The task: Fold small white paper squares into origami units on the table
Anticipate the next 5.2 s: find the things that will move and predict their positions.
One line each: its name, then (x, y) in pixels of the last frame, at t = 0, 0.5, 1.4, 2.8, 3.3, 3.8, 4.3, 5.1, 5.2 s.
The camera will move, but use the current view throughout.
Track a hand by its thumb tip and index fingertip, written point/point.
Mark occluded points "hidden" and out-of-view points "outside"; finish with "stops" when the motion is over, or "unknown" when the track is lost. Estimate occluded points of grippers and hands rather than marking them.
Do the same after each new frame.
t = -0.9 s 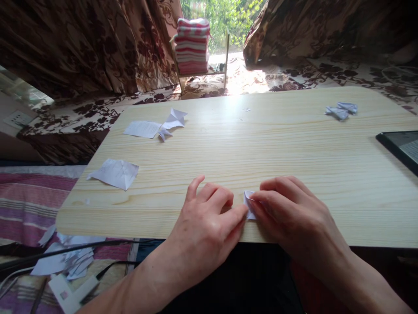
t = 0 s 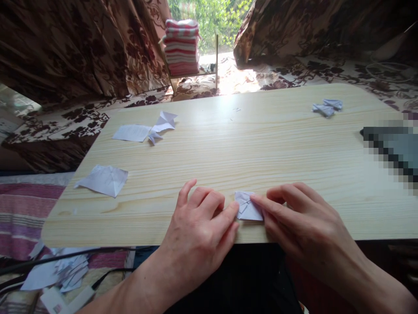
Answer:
small white folded origami paper: (248, 206) (251, 206) (252, 204) (248, 261) outside outside outside outside (273, 312)
left hand: (235, 219)/(243, 209) (241, 204)/(244, 198) (239, 194)/(241, 194) (235, 269)/(245, 285) outside outside unknown
right hand: (268, 211)/(252, 198) (268, 212)/(252, 198) (277, 212)/(260, 199) (260, 266)/(255, 255) outside outside unknown

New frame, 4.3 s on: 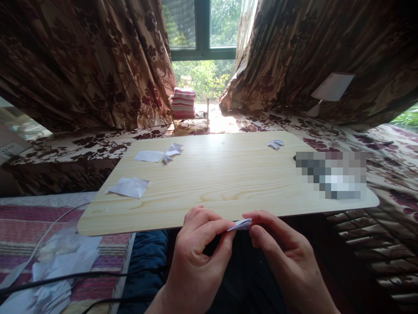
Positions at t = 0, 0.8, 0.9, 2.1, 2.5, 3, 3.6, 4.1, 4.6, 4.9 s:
small white folded origami paper: (242, 225) (236, 221) (238, 219) (238, 210) (239, 207) (237, 210) (238, 207) (237, 212) (237, 205) (237, 205)
left hand: (232, 231)/(241, 232) (228, 211)/(238, 218) (228, 209)/(239, 214) (229, 202)/(237, 208) (232, 212)/(238, 218) (230, 207)/(235, 221) (235, 208)/(240, 215) (233, 202)/(233, 214) (229, 200)/(231, 208) (232, 200)/(234, 211)
right hand: (251, 229)/(244, 220) (246, 213)/(239, 205) (251, 208)/(243, 200) (240, 198)/(238, 205) (242, 198)/(238, 203) (237, 200)/(235, 207) (246, 201)/(245, 219) (238, 201)/(236, 219) (236, 208)/(231, 217) (239, 205)/(237, 219)

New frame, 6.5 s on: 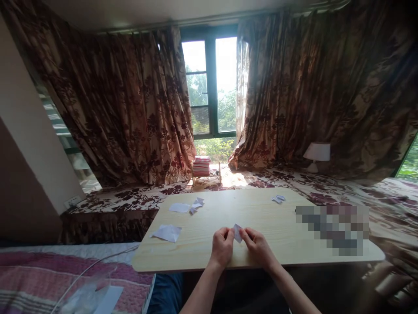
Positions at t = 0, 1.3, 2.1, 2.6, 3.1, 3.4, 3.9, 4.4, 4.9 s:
small white folded origami paper: (237, 233) (241, 229) (243, 234) (245, 240) (241, 233) stops
left hand: (236, 229)/(234, 224) (239, 230)/(241, 239) (241, 233)/(243, 241) (244, 237)/(247, 241) (241, 232)/(243, 238) (237, 229)/(238, 236) (239, 231)/(238, 243) (242, 233)/(242, 243) (240, 232)/(242, 240)

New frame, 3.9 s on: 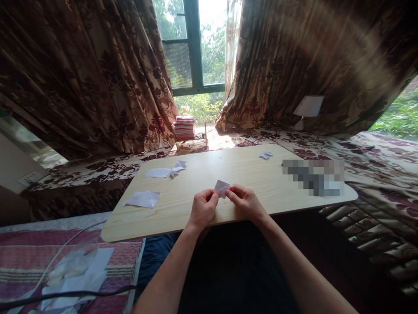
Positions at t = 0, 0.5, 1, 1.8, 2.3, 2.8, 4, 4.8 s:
small white folded origami paper: (221, 188) (223, 191) (223, 190) (225, 181) (221, 181) (220, 183) (222, 191) (227, 192)
left hand: (221, 191)/(219, 203) (224, 193)/(224, 202) (222, 191)/(223, 199) (226, 183)/(229, 187) (223, 181)/(227, 181) (220, 181)/(228, 179) (216, 188)/(219, 181) (223, 186)/(226, 188)
right hand: (224, 192)/(222, 187) (228, 188)/(225, 184) (227, 191)/(226, 183) (230, 180)/(222, 173) (227, 181)/(219, 175) (227, 182)/(215, 172) (226, 187)/(226, 191) (234, 191)/(229, 195)

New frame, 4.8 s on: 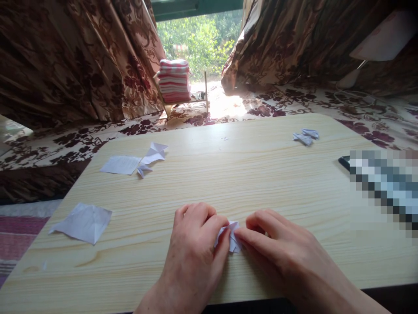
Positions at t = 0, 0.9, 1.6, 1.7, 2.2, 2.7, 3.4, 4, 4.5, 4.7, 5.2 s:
small white folded origami paper: (231, 237) (231, 234) (245, 246) (245, 247) (243, 248) (242, 251) (241, 255) stops
left hand: (224, 225)/(231, 229) (226, 223)/(233, 230) (224, 257)/(235, 249) (218, 256)/(235, 250) (227, 250)/(241, 246) (228, 245)/(236, 254) (221, 261)/(239, 250) (222, 260)/(238, 250) (227, 256)/(237, 245) (227, 256)/(238, 243) (228, 258)/(238, 247)
right hand: (248, 240)/(235, 240) (254, 248)/(238, 238) (256, 230)/(243, 235) (262, 231)/(250, 232) (250, 240)/(252, 240) (246, 242)/(253, 247) (247, 248)/(250, 252) (248, 243)/(244, 252) (252, 248)/(248, 253) (248, 246)/(248, 257) (260, 269)/(239, 257)

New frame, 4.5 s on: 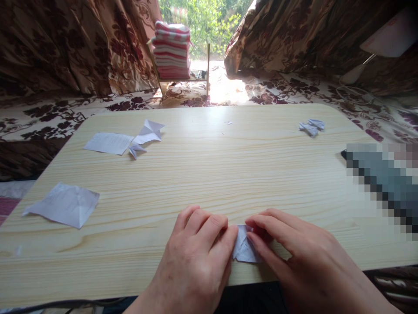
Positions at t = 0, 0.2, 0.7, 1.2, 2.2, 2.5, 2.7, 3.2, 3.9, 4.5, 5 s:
small white folded origami paper: (246, 244) (245, 245) (244, 245) (244, 246) (236, 237) (235, 237) (236, 236) (235, 236) (235, 236) (237, 235) (235, 239)
left hand: (230, 243)/(240, 232) (230, 243)/(241, 231) (232, 245)/(242, 234) (230, 246)/(241, 234) (232, 245)/(244, 236) (231, 245)/(243, 237) (230, 245)/(241, 237) (230, 246)/(239, 237) (227, 247)/(241, 238) (227, 247)/(241, 239) (216, 227)/(225, 230)
right hand: (255, 235)/(250, 240) (251, 233)/(250, 243) (264, 256)/(241, 244) (254, 240)/(250, 244) (258, 242)/(249, 252) (250, 234)/(248, 247) (244, 227)/(250, 242) (242, 221)/(251, 237) (264, 236)/(239, 230) (261, 238)/(238, 214) (270, 257)/(241, 234)

